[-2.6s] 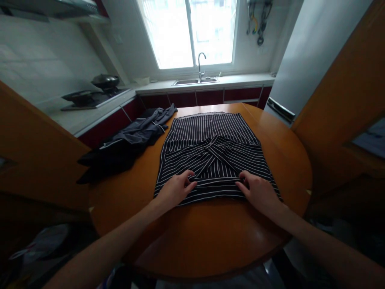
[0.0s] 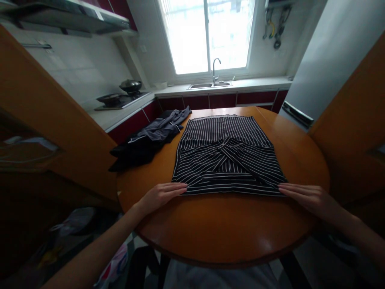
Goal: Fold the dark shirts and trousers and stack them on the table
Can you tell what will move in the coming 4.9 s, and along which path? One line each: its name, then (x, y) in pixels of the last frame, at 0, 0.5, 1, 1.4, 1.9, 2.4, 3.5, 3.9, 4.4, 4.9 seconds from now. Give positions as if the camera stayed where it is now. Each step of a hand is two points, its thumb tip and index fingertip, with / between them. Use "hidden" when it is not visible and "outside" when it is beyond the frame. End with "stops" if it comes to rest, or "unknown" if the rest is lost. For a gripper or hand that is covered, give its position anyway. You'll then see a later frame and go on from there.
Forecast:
black and white striped garment: (226, 154) (226, 161) (226, 164) (221, 157) (220, 157) (219, 156) (220, 154) stops
left hand: (177, 195)/(188, 192) (165, 207)/(176, 207) (171, 178)/(168, 183) (187, 151)/(185, 155) (185, 149)/(185, 153) (186, 147)/(185, 149) (185, 144)/(185, 146) (186, 143)/(185, 137) (214, 159)/(213, 149) (182, 171)/(185, 160)
right hand: (294, 197)/(279, 192) (316, 204)/(298, 200) (298, 163)/(297, 166) (257, 146)/(263, 148) (254, 142)/(257, 146) (253, 141)/(254, 143) (255, 137)/(254, 138) (255, 137)/(254, 136) (231, 152)/(233, 143) (263, 154)/(259, 145)

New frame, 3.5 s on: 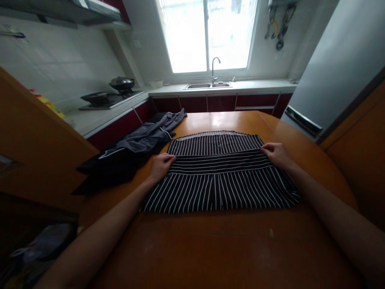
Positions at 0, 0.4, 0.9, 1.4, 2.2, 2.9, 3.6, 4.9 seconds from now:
black and white striped garment: (218, 172) (218, 171) (219, 171) (221, 175) (220, 190) stops
left hand: (176, 158)/(176, 160) (176, 158)/(176, 149) (211, 179)/(210, 165) (169, 198)/(175, 182) (137, 238)/(148, 225) (182, 168)/(180, 170) (176, 150)/(174, 144) (148, 142)/(148, 140)
right hand: (260, 151)/(259, 152) (260, 151)/(259, 148) (232, 169)/(234, 157) (273, 177)/(267, 163) unknown

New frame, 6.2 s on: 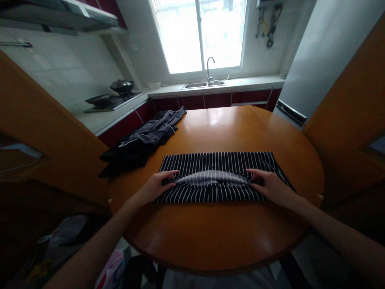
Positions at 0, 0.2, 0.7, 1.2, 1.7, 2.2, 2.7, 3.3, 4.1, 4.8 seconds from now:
left hand: (175, 183)/(178, 172) (176, 186)/(182, 177) (188, 190)/(195, 185) (220, 167)/(218, 155) (170, 163)/(165, 157) (165, 170)/(162, 163) (218, 162)/(220, 152) (180, 160)/(180, 152) (208, 184)/(207, 169) (172, 177)/(171, 162)
right hand: (252, 184)/(245, 171) (251, 192)/(241, 189) (243, 193)/(236, 189) (224, 167)/(227, 155) (264, 154)/(265, 149) (271, 155)/(270, 155) (228, 157)/(227, 148) (249, 159)/(253, 151) (225, 185)/(228, 169) (280, 165)/(282, 155)

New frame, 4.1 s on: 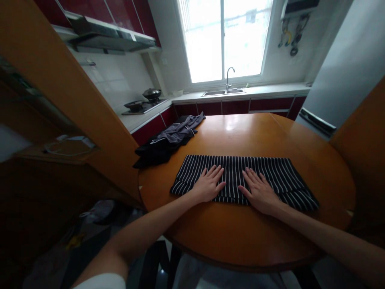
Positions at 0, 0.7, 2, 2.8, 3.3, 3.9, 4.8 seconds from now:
black and white striped garment: (236, 180) (235, 177) (233, 179) (229, 177) (230, 177) (217, 178) (218, 169)
left hand: (224, 183)/(223, 169) (191, 173)/(191, 159) (194, 155)/(193, 155) (256, 187)/(257, 174) (257, 193)/(260, 179) (228, 154)/(227, 148) (220, 158)/(217, 139)
right hand: (240, 186)/(243, 172) (301, 172)/(304, 163) (278, 159)/(276, 157) (288, 170)/(292, 174) (288, 174)/(282, 167) (227, 171)/(227, 154) (240, 146)/(235, 149)

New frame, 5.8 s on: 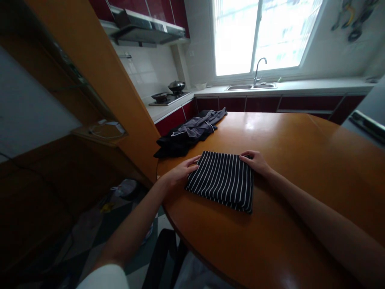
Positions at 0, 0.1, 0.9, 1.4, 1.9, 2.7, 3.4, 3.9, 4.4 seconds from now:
left hand: (200, 168)/(202, 157) (197, 172)/(198, 159) (191, 184)/(187, 186) (190, 185)/(185, 186) (189, 182)/(191, 174) (222, 173)/(224, 163) (214, 170)/(214, 160) (223, 161)/(224, 153) (222, 162)/(224, 153)
right hand: (240, 157)/(240, 157) (240, 157)/(240, 157) (240, 157)/(240, 157) (240, 157)/(240, 157) (240, 158)/(240, 158) (240, 158)/(240, 155) (234, 171)/(242, 159) (228, 175)/(227, 164) (238, 229)/(232, 200)

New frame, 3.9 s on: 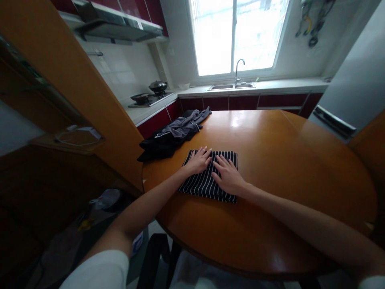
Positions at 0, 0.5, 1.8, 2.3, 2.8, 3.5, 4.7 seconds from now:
black and white striped garment: (211, 175) (212, 175) (209, 174) (238, 164) (250, 158) stops
left hand: (209, 159)/(210, 151) (209, 160)/(210, 152) (190, 169)/(181, 173) (218, 161)/(210, 163) (227, 162)/(224, 169) (230, 178)/(232, 176) (237, 175)/(231, 178)
right hand: (214, 172)/(213, 161) (226, 220)/(219, 194) (232, 171)/(237, 177) (260, 158)/(265, 161) (248, 157)/(249, 160) (235, 172)/(239, 177) (234, 167)/(238, 171)

